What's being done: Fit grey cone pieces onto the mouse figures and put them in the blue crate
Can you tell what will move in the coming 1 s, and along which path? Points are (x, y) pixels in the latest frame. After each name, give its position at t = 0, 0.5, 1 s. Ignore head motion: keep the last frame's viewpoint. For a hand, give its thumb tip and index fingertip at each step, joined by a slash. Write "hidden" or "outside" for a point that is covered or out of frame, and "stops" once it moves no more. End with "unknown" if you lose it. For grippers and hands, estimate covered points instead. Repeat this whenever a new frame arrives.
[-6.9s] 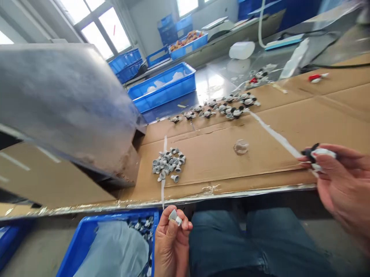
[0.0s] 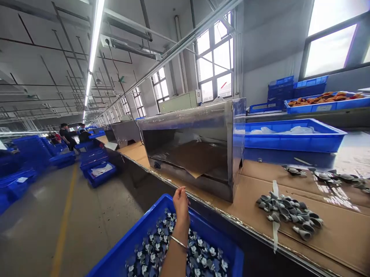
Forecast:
left hand: (183, 184)/(186, 187) (258, 261)/(260, 257) outside

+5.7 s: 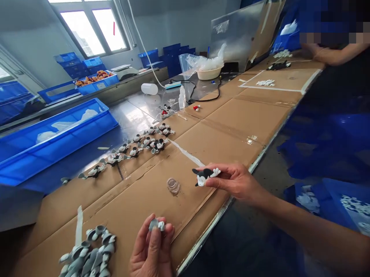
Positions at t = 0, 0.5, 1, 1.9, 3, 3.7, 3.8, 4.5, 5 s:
grey cone piece with white tip: (156, 225) (155, 228) (153, 231) (155, 238) (155, 236) (154, 236) (154, 236) (155, 236) (158, 236)
black and white mouse figure: (205, 175) (193, 178) (176, 172) (175, 172) (163, 177) (162, 179) (163, 179) (166, 172) (179, 174)
left hand: (159, 228)/(152, 218) (153, 233)/(148, 221) (155, 234)/(151, 221) (160, 240)/(151, 227) (160, 238)/(153, 224) (158, 238)/(152, 225) (158, 238)/(152, 226) (159, 240)/(153, 225) (162, 242)/(153, 226)
right hand: (203, 183)/(194, 172) (188, 186)/(184, 178) (174, 179)/(174, 177) (172, 182)/(171, 175) (162, 184)/(164, 180) (162, 185)/(162, 180) (162, 185)/(162, 180) (159, 184)/(172, 175) (176, 177)/(180, 175)

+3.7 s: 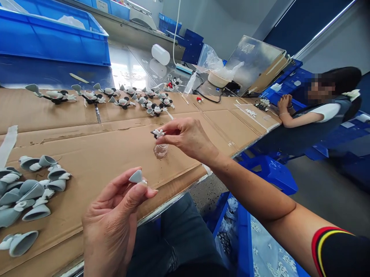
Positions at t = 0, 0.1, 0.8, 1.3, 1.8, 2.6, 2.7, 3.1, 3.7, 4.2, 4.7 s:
grey cone piece with white tip: (138, 178) (138, 178) (138, 178) (141, 180) (147, 204) (156, 231) (155, 233) (158, 241) (159, 242) (161, 246) (165, 259)
black and white mouse figure: (158, 134) (158, 134) (173, 124) (183, 133) (196, 189) (198, 227) (198, 229) (199, 234) (199, 234) (199, 239) (200, 243)
left hand: (145, 178)/(136, 169) (145, 179)/(136, 170) (146, 180)/(137, 170) (148, 184)/(136, 171) (161, 208)/(137, 192) (164, 232)/(142, 219) (162, 234)/(142, 221) (166, 237)/(145, 233) (166, 239)/(144, 232) (170, 242)/(149, 233) (177, 247)/(152, 238)
right hand: (155, 140)/(157, 135) (155, 140)/(157, 135) (164, 130)/(173, 133) (185, 131)/(180, 137) (195, 199)/(188, 175) (189, 242)/(192, 214) (189, 247)/(193, 218) (192, 251)/(194, 223) (191, 251)/(188, 223) (191, 253)/(190, 232) (194, 258)/(189, 232)

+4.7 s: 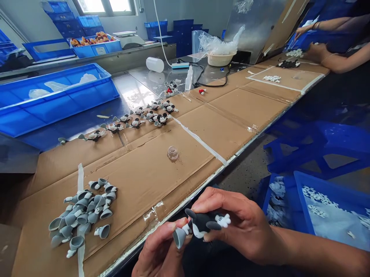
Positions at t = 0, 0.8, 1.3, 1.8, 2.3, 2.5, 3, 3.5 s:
grey cone piece with white tip: (181, 235) (190, 247) (183, 237) (190, 246) (191, 245) (194, 244) (191, 237) (189, 239)
black and white mouse figure: (203, 223) (206, 223) (203, 221) (207, 222) (206, 220) (207, 220) (207, 215) (208, 219)
left hand: (189, 227)/(171, 222) (191, 245)/(185, 243) (192, 230)/(175, 230) (197, 253)/(186, 244) (187, 252)/(181, 237) (196, 251)/(192, 242) (192, 236)/(183, 230) (188, 242)/(184, 233)
right hand: (202, 234)/(193, 216) (204, 233)/(196, 218) (201, 230)/(192, 209) (203, 229)/(198, 216) (202, 226)/(196, 214) (204, 226)/(198, 214) (202, 220)/(195, 210) (208, 245)/(193, 208)

